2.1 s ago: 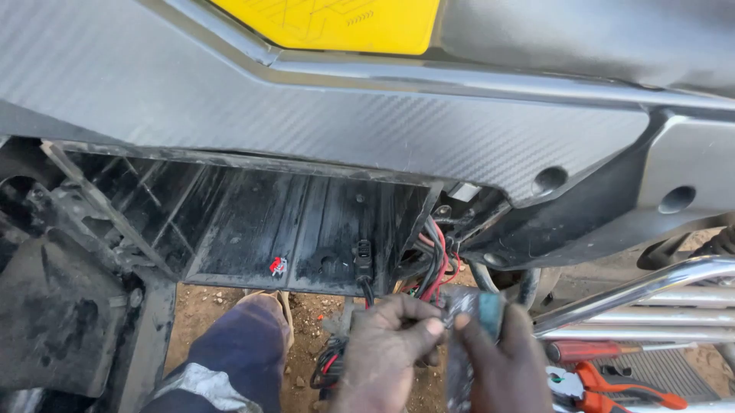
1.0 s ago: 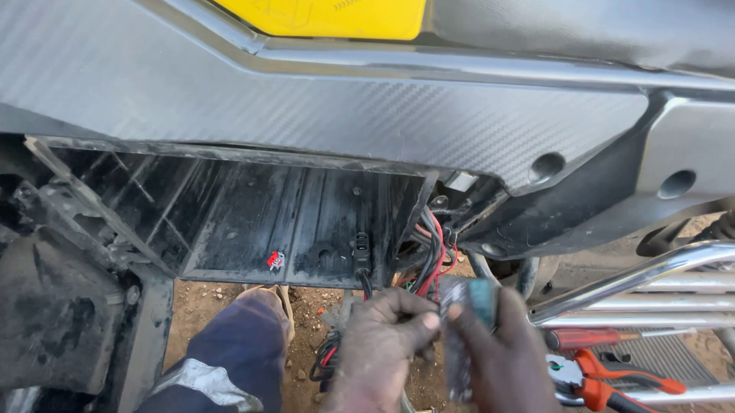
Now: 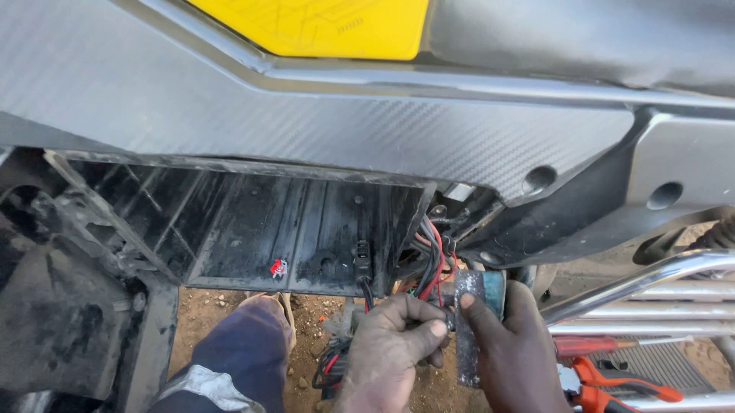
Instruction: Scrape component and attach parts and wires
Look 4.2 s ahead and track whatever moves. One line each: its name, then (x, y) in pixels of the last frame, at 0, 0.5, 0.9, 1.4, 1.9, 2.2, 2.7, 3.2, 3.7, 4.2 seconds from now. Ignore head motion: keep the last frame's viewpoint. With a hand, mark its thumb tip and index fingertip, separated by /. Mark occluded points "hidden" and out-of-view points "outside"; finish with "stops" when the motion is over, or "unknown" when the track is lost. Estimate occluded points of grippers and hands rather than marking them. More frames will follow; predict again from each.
folded teal-backed sandpaper: (475, 304) (450, 321) (464, 311) (454, 322) (477, 301) (469, 302) (459, 309) (457, 305) (458, 307) (484, 283)
small dark switch contact piece: (448, 320) hidden hidden hidden (443, 313) (441, 317) hidden hidden hidden (431, 304)
left hand: (444, 326)/(439, 321) (428, 316)/(424, 311) (439, 324)/(433, 320) (431, 317)/(425, 313) (431, 312)/(435, 306) (440, 331)/(434, 305) (443, 328)/(435, 318) (439, 322)/(427, 312) (439, 322)/(429, 313) (428, 311)/(424, 300)
right hand: (468, 296)/(477, 306) (442, 317)/(453, 316) (455, 302)/(471, 320) (444, 320)/(454, 312) (465, 301)/(467, 282) (458, 307)/(456, 294) (453, 316)/(445, 297) (452, 314)/(451, 297) (454, 314)/(452, 298) (481, 291)/(479, 284)

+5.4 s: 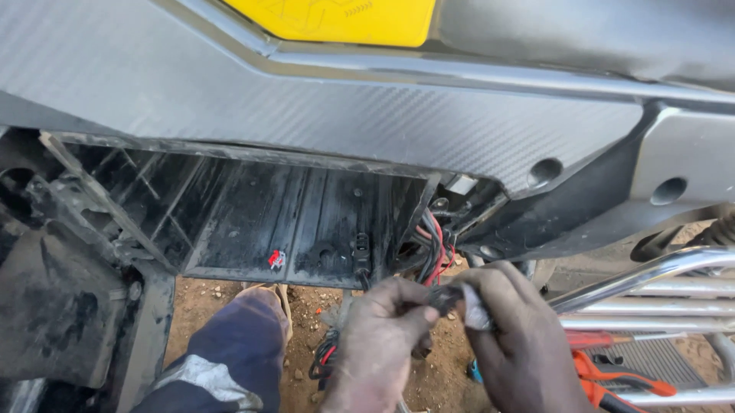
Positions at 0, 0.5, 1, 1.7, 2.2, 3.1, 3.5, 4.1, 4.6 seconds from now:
folded teal-backed sandpaper: (463, 301) (475, 282) (459, 296) (452, 285) (464, 289) (453, 292) (461, 291) (453, 285) (459, 297)
small dark switch contact piece: (439, 304) (432, 299) (435, 304) (438, 311) (438, 309) (432, 312) (429, 312) (428, 314) (437, 319)
left hand: (438, 312)/(432, 303) (434, 310)/(428, 289) (435, 310)/(433, 303) (437, 319)/(440, 307) (435, 316)/(441, 304) (429, 319)/(434, 312) (422, 319)/(426, 309) (424, 322)/(428, 315) (435, 328)/(440, 311)
right hand: (461, 302)/(453, 288) (471, 297)/(469, 277) (459, 304)/(450, 281) (454, 295)/(446, 267) (465, 297)/(457, 274) (455, 299)/(443, 279) (469, 298)/(461, 281) (459, 294)/(449, 278) (466, 307)/(455, 281)

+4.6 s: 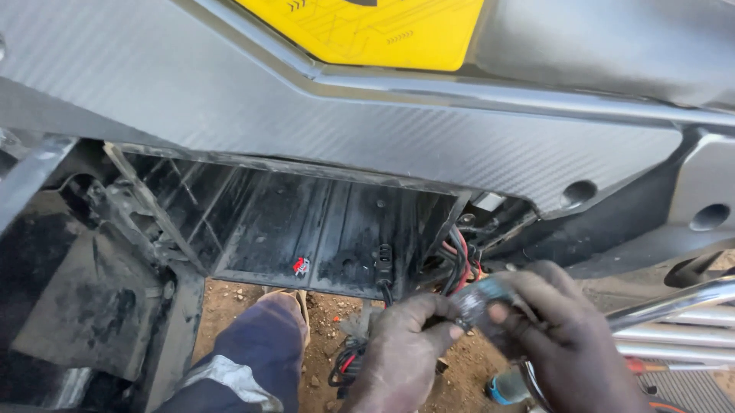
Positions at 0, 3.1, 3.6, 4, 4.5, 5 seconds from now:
folded teal-backed sandpaper: (487, 299) hidden hidden hidden (488, 359) (494, 354)
small dark switch contact piece: (462, 324) (438, 346) (438, 346) (438, 346) hidden hidden
small red switch button: (299, 265) (299, 256) (302, 254) (315, 235) (416, 348) (426, 352)
small silver-white switch bracket: (304, 268) (304, 258) (307, 257) (323, 236) (429, 351) (441, 354)
left hand: (461, 330)/(466, 314) (288, 268)/(306, 234) (284, 267)/(310, 244) (314, 245)/(322, 224) (416, 364)/(424, 324) (430, 369)/(436, 330)

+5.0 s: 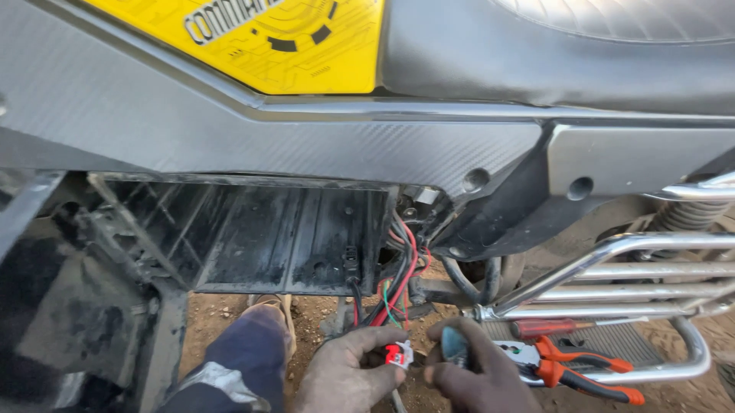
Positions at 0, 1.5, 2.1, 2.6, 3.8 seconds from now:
folded teal-backed sandpaper: (455, 348) (458, 404) hidden hidden (461, 355)
small silver-white switch bracket: (407, 353) (416, 356) hidden hidden (622, 357)
left hand: (400, 370)/(406, 332) (407, 368)/(408, 337) (404, 370)/(408, 339) (396, 360)/(411, 339) (402, 350)/(393, 334)
right hand: (427, 369)/(428, 338) (423, 355)/(434, 365) (613, 333)/(626, 345) (637, 354)/(651, 369) (445, 351)/(447, 315)

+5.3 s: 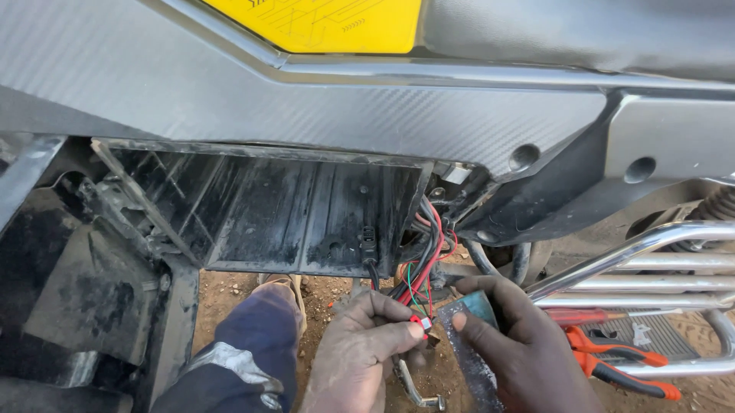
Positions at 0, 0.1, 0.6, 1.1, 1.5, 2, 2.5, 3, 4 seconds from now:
folded teal-backed sandpaper: (473, 327) (470, 329) (464, 321) (448, 331) (453, 332) (453, 339) (450, 334) (463, 322) (435, 350)
small red switch button: (418, 324) (418, 325) (435, 343) (415, 327) (418, 330) (408, 323) (414, 326) (442, 350) (369, 306)
left hand: (420, 329)/(403, 322) (420, 331)/(403, 322) (438, 347)/(418, 337) (421, 334)/(400, 325) (423, 337)/(404, 329) (410, 327)/(392, 320) (421, 334)/(402, 326) (444, 359)/(426, 345) (367, 310)/(354, 303)
right hand: (451, 317)/(454, 296) (450, 320)/(454, 296) (444, 317)/(446, 294) (435, 327)/(441, 303) (441, 325)/(445, 300) (437, 334)/(435, 305) (438, 333)/(443, 305) (450, 321)/(457, 296) (442, 356)/(425, 329)

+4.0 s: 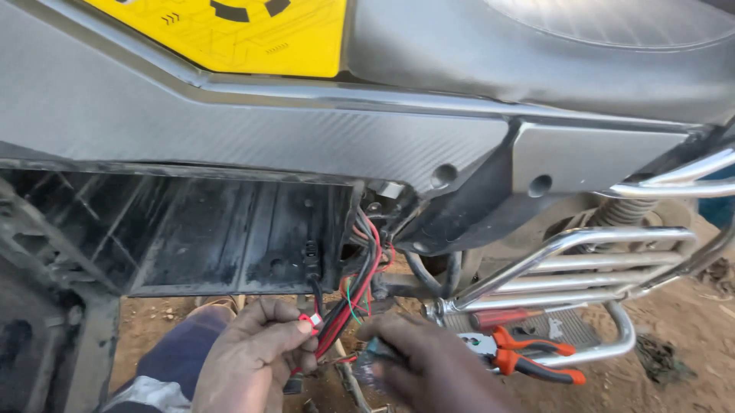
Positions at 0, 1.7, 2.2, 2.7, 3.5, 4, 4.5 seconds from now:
small red switch button: (309, 322) (230, 292) (208, 293) (243, 300) (278, 319) (299, 322) (330, 336)
small silver-white switch bracket: (556, 328) (556, 328) (556, 328) (556, 328) hidden hidden (367, 355)
left hand: (307, 327)/(293, 321) (232, 303)/(215, 295) (213, 296)/(208, 285) (244, 298)/(242, 293) (277, 324)/(275, 310) (304, 329)/(285, 322) (333, 340)/(321, 332)

